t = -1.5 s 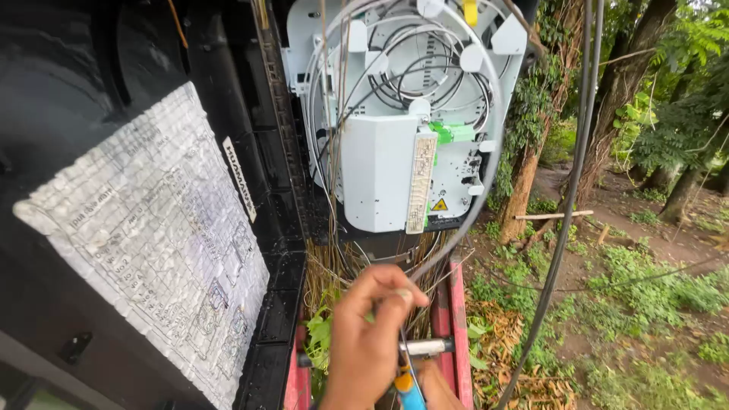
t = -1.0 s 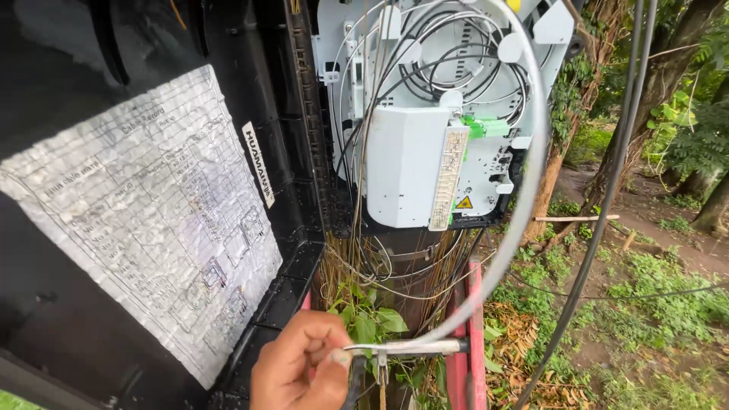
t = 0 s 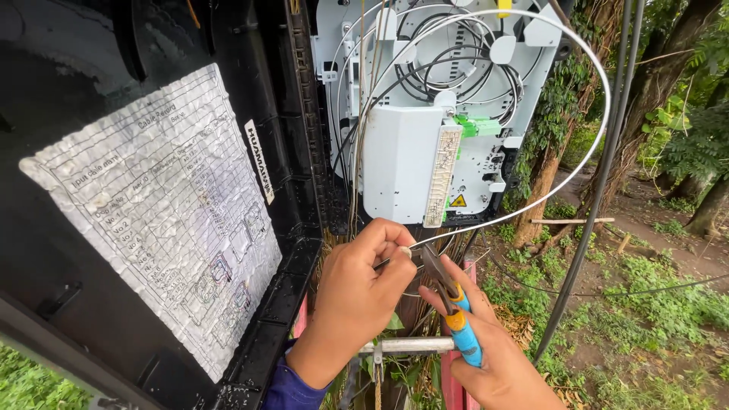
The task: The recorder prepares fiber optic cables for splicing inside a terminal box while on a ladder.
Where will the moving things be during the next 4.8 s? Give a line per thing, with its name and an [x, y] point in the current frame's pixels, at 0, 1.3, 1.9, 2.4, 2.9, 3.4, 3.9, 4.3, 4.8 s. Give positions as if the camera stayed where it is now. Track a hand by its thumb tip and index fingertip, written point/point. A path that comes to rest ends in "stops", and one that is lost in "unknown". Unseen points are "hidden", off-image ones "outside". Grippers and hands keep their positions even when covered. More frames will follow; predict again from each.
gray fiber optic drop cable: [606, 108] [451, 303] stops
blue-handled cutting pliers: [453, 307] hidden hidden outside hidden hidden hidden hidden hidden

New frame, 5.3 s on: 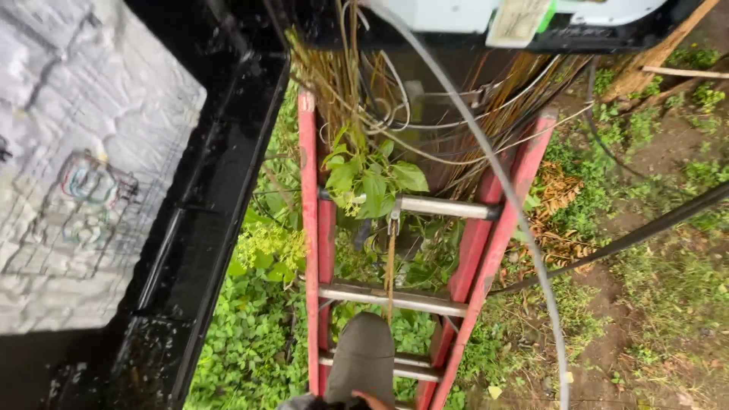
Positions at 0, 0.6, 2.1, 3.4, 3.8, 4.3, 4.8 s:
gray fiber optic drop cable: [507, 188] [507, 188] [507, 188] [507, 188] [303, 228] [383, 225] [366, 244]
black cable stripper: hidden hidden [439, 385] hidden [422, 353] [416, 353] [425, 347]
left hand: [328, 399]/[323, 377] [325, 403]/[330, 380] [373, 371]/[363, 371] outside [391, 304]/[408, 299] [391, 304]/[398, 277] [408, 317]/[417, 295]
right hand: outside/[372, 391] outside/[436, 388] [430, 391]/[435, 386] outside/[337, 405] [430, 355]/[416, 331] [413, 359]/[414, 327] [422, 355]/[419, 323]

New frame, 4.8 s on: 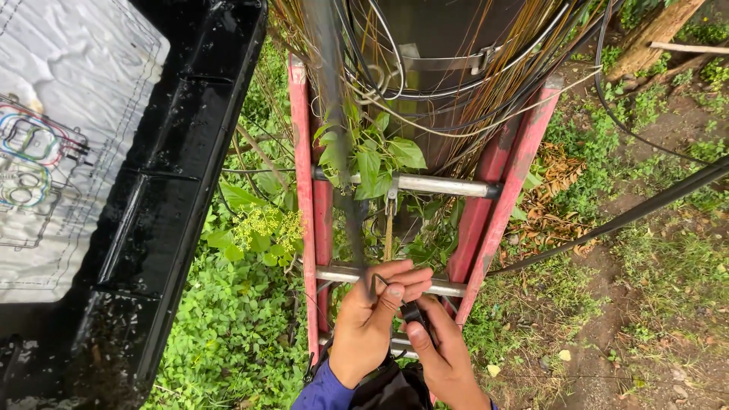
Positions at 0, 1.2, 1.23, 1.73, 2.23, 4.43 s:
gray fiber optic drop cable: [345, 188] [470, 107] [480, 108] [460, 100] [435, 95] [457, 115]
black cable stripper: [415, 318] [410, 266] [411, 266] [401, 278] [393, 278] [555, 395]
left hand: [398, 286]/[407, 265] [400, 205]/[412, 216] [400, 207]/[410, 216] [391, 219]/[400, 231] [384, 227]/[396, 236] [399, 201]/[407, 208]
right hand: [412, 325]/[410, 295] [419, 229]/[391, 246] [419, 230]/[391, 247] [408, 240]/[384, 258] [400, 241]/[380, 260] [557, 401]/[564, 368]

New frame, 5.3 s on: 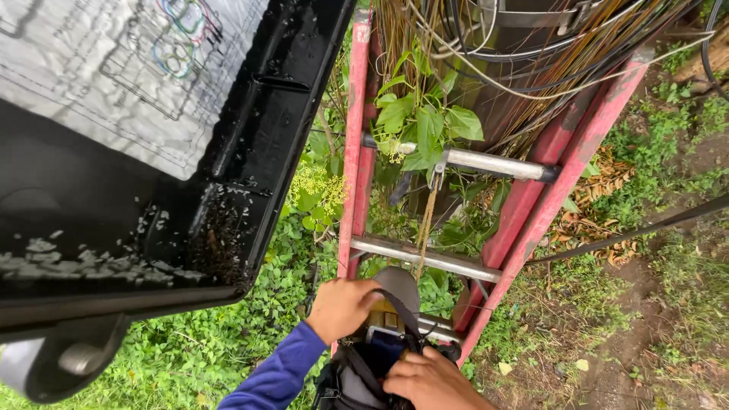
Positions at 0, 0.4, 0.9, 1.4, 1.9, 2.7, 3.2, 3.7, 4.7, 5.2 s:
gray fiber optic drop cable: [579, 138] [603, 171] stops
blue and silver fiber cleaver: [387, 339] [440, 359] [473, 370] [457, 402] [460, 406] [463, 406] [387, 343] [387, 349] [367, 334] [367, 334]
left hand: [381, 296]/[378, 291] [394, 323]/[396, 311] [398, 324]/[401, 315] [410, 344]/[414, 319] [386, 356]/[384, 351] [381, 361]/[398, 323] [362, 358]/[365, 324] [353, 337]/[348, 322] [352, 307]/[346, 300] [368, 319]/[374, 316]
right hand: [407, 400]/[393, 390] [392, 407]/[383, 386] [488, 381]/[467, 382] outside/[456, 389] outside/[462, 396] [498, 408]/[467, 389] [417, 391]/[416, 377] [406, 397]/[393, 369] [371, 332]/[374, 306] [401, 316]/[396, 310]

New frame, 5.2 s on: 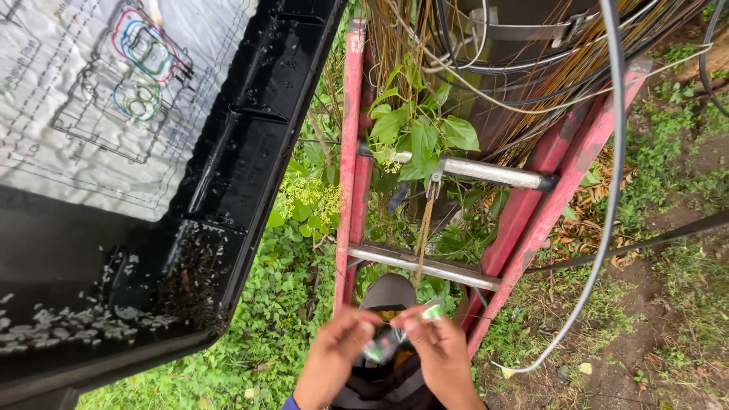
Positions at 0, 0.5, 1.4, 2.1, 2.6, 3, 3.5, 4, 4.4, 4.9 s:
small plastic connector packet: [401, 331] [405, 309] hidden hidden hidden hidden [455, 383] [379, 406] [412, 386] [448, 365]
left hand: [370, 333]/[375, 329] [412, 384]/[394, 390] [386, 379]/[381, 371] [392, 400]/[384, 391] unknown
right hand: [403, 329]/[398, 323] [412, 310]/[399, 333] [399, 369]/[404, 359] [402, 401]/[407, 390] unknown

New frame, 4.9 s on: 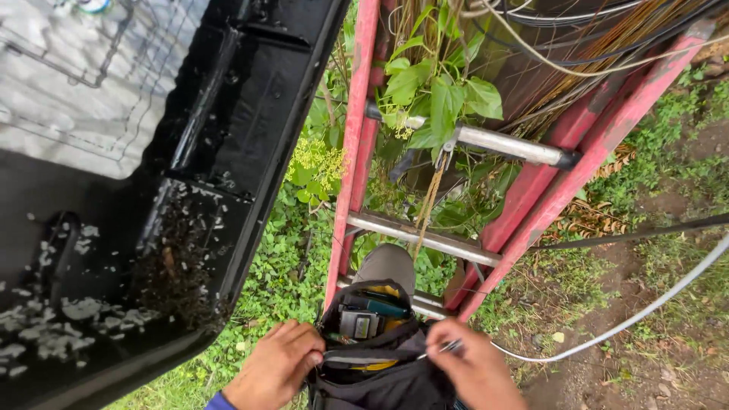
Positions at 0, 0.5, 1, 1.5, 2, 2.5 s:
small plastic connector packet: [449, 347] [485, 356] hidden hidden hidden hidden
left hand: [326, 364]/[323, 354] [379, 348]/[369, 324] [396, 326]/[398, 313] [417, 328]/[418, 313] [402, 328]/[399, 318] [412, 322]/[410, 309]
right hand: [423, 356]/[424, 348] [461, 352]/[462, 349] [455, 398]/[448, 383] [370, 376]/[364, 361] [401, 379]/[394, 361] [365, 374]/[356, 365]

